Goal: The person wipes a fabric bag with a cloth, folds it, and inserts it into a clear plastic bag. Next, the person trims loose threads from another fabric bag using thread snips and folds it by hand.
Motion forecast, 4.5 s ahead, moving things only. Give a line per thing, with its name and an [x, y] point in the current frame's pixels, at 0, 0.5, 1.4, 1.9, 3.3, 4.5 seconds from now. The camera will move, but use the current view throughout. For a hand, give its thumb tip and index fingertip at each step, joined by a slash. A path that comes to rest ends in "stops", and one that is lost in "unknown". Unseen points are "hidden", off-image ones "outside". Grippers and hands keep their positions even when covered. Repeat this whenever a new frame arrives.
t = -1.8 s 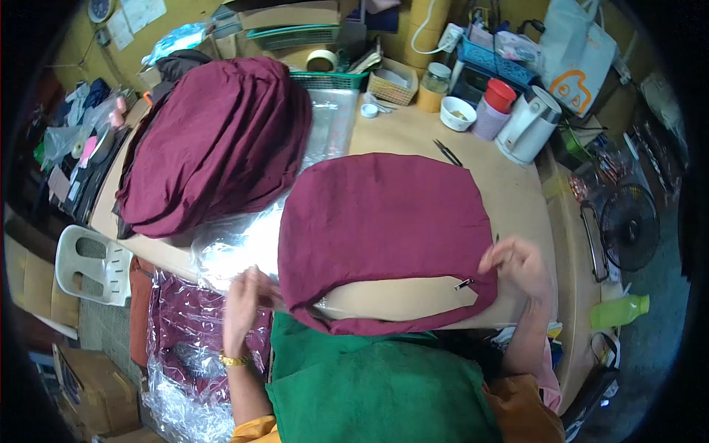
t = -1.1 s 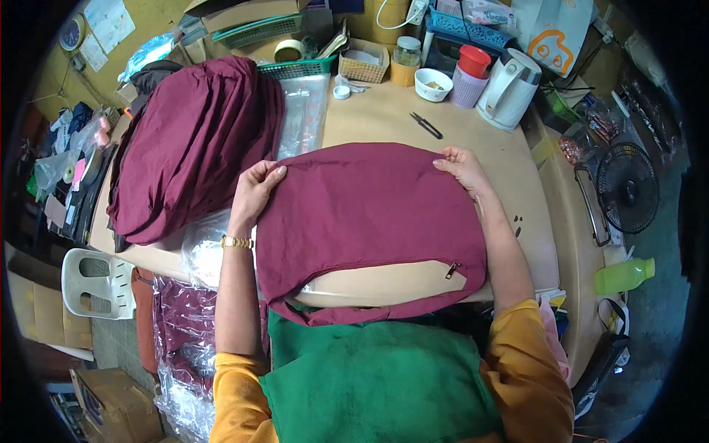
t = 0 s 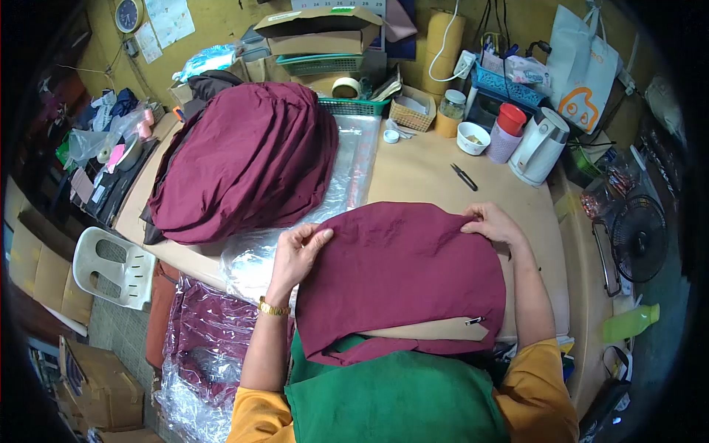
maroon fabric shoulder bag: [401, 269] [462, 98] [409, 244] [414, 241] [436, 258] [409, 267]
left hand: [328, 232]/[325, 232] [253, 130]/[245, 114] [328, 241]/[327, 248] [317, 231]/[323, 241] [327, 293]/[301, 271] [306, 240]/[312, 252]
right hand: [459, 229]/[461, 215] [593, 149]/[592, 138] [497, 233]/[495, 240] [483, 272]/[499, 261] [355, 255]/[365, 249] [477, 252]/[490, 263]

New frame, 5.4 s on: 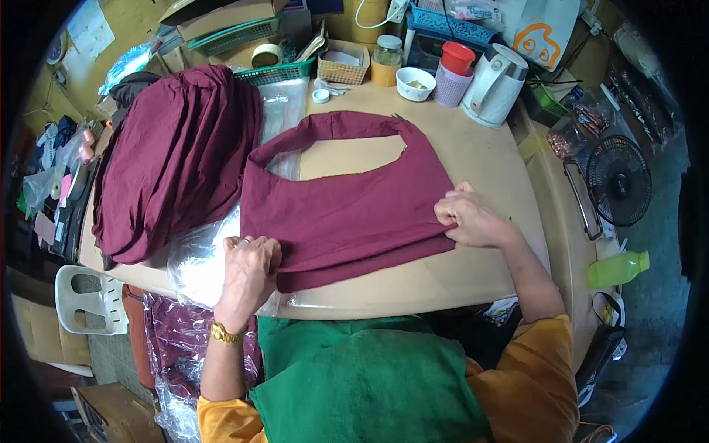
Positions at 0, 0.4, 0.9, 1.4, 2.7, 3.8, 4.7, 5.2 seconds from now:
maroon fabric shoulder bag: [349, 221] [352, 219] [354, 222] [354, 222] [380, 243] [368, 226] [372, 246] [370, 254]
small white wiping cloth: [329, 87] [329, 87] [329, 87] [329, 87] [329, 87] [327, 105] [361, 189] [347, 210]
left hand: [270, 270]/[271, 263] [276, 272]/[279, 269] [312, 267]/[292, 223] [327, 254]/[305, 218] [379, 252]/[366, 210] [370, 248]/[357, 210] [377, 263]/[358, 223] [379, 266]/[360, 223]
right hand: [450, 231]/[455, 224] [450, 235]/[451, 237] [440, 224]/[440, 199] [400, 243]/[401, 203] [381, 168]/[384, 162] [327, 97]/[328, 98] [367, 189]/[364, 183] [357, 215]/[349, 209]

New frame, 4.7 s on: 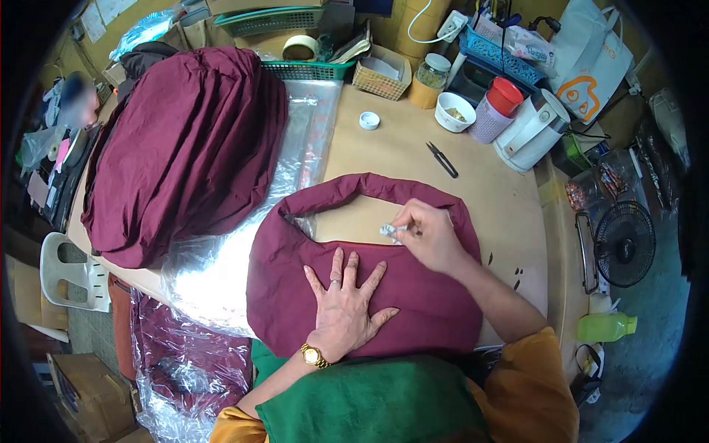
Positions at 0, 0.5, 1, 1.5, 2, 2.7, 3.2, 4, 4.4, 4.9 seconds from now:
maroon fabric shoulder bag: [393, 293] [390, 301] [393, 300] [391, 300] [391, 299] [383, 297] [388, 297] [381, 318] stops
small white wiping cloth: [391, 230] [371, 249] [369, 259] [377, 255] [358, 250] [359, 253] [356, 250] [362, 266] [354, 266] [370, 239]
left hand: [394, 309]/[381, 264] [396, 312]/[382, 265] [397, 311]/[378, 270] [395, 308]/[373, 268] [393, 307]/[372, 264] [390, 306]/[370, 264] [390, 306]/[370, 265] [361, 303]/[357, 271] stops
right hand: [397, 231]/[396, 225] [381, 256]/[374, 249] [370, 258]/[368, 253] [380, 259]/[379, 254] [365, 252]/[363, 248] [366, 256]/[364, 253] [367, 249]/[365, 247] [369, 266]/[366, 265] [363, 263]/[362, 265] [384, 237]/[381, 236]

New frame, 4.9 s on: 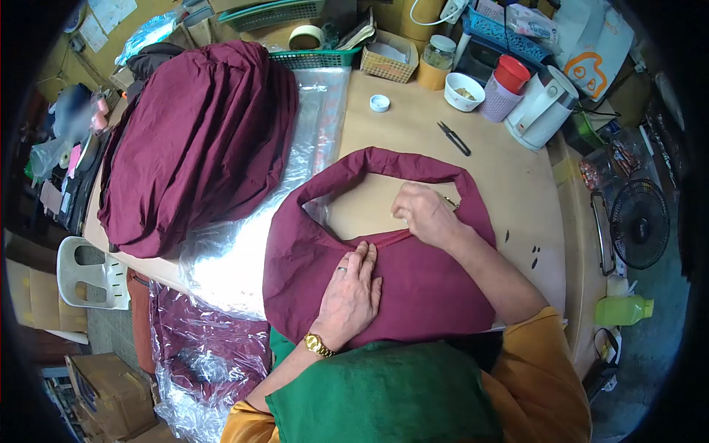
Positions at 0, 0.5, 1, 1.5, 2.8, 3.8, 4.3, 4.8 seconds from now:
maroon fabric shoulder bag: [397, 290] [385, 289] [385, 288] [386, 284] [392, 281] [385, 285] [384, 290] [412, 273]
small white wiping cloth: [386, 218] [401, 191] stops
black thread snips: [454, 138] [454, 138] [454, 138] [454, 138] hidden [400, 226] [393, 225] [497, 159]
left hand: [378, 280]/[372, 246] [369, 244]/[366, 240] [366, 239]/[363, 238] [361, 231]/[358, 227] [383, 224]/[377, 223] [380, 214]/[374, 217] [380, 212]/[374, 213] [405, 298]/[397, 251]
right hand: [400, 214]/[397, 213] [385, 237]/[384, 237] [381, 234]/[382, 231] [375, 221]/[378, 219] [431, 184]/[425, 173] [405, 237]/[413, 214] [400, 231]/[411, 214] [461, 162]/[461, 150]

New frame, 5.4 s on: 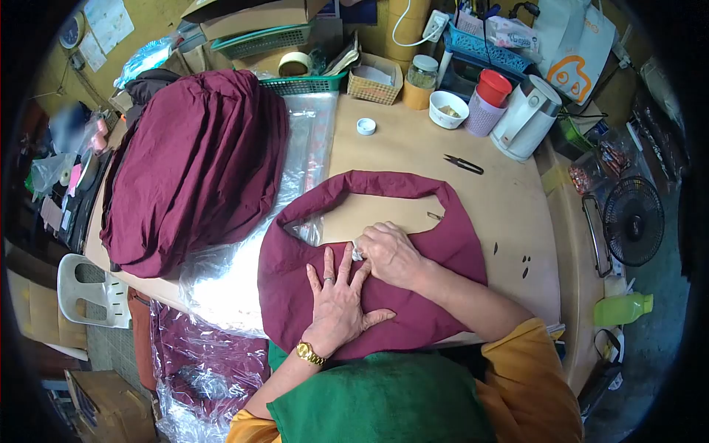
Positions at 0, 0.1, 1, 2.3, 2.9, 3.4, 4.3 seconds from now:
maroon fabric shoulder bag: [388, 301] [387, 299] [396, 308] [391, 324] [384, 313] [371, 325] [381, 319]
small white wiping cloth: [358, 250] [379, 249] [387, 259] [343, 182] [346, 226] [323, 264] [331, 246]
left hand: [393, 316]/[367, 261] [392, 315]/[366, 261] [383, 310]/[371, 273] [338, 262]/[348, 234] [333, 280]/[316, 229] [331, 284]/[309, 222] [336, 270]/[325, 236]
right hand: [369, 257]/[366, 252] [389, 253]/[385, 249] [396, 260]/[392, 260] [343, 184]/[344, 179] [351, 217]/[350, 215] [328, 261]/[331, 263] [337, 244]/[342, 246]

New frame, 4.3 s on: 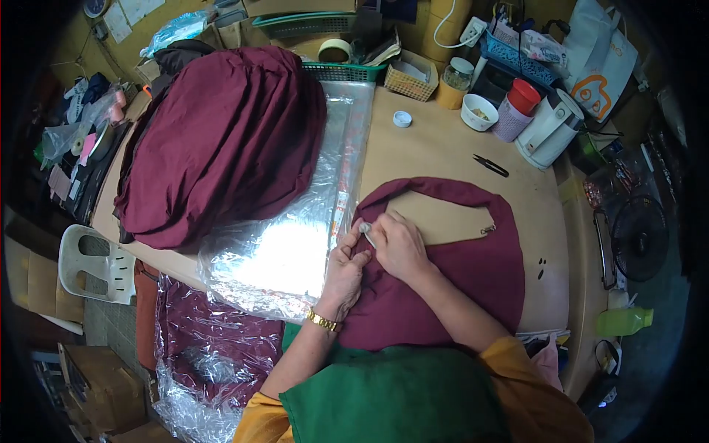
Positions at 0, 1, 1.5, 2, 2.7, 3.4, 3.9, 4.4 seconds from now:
maroon fabric shoulder bag: [415, 305] [414, 317] [409, 299] [429, 296] [352, 294] [395, 299] [389, 304] [388, 308]
small white wiping cloth: [366, 230] [384, 258] [439, 228] [455, 165] [455, 193] [438, 190] [412, 223] [401, 221]
left hand: [369, 254]/[359, 220] [373, 257]/[363, 223] [337, 222]/[332, 183] [427, 249]/[438, 230] [417, 271]/[424, 246] [430, 220]/[421, 211] [414, 244]/[406, 213] [414, 245]/[397, 204]
right hand: [374, 228]/[379, 230] [392, 266]/[395, 264] [445, 229]/[444, 229] [461, 156]/[460, 158] [461, 192]/[463, 193] [435, 193]/[436, 191] [422, 229]/[422, 227] [412, 220]/[416, 217]

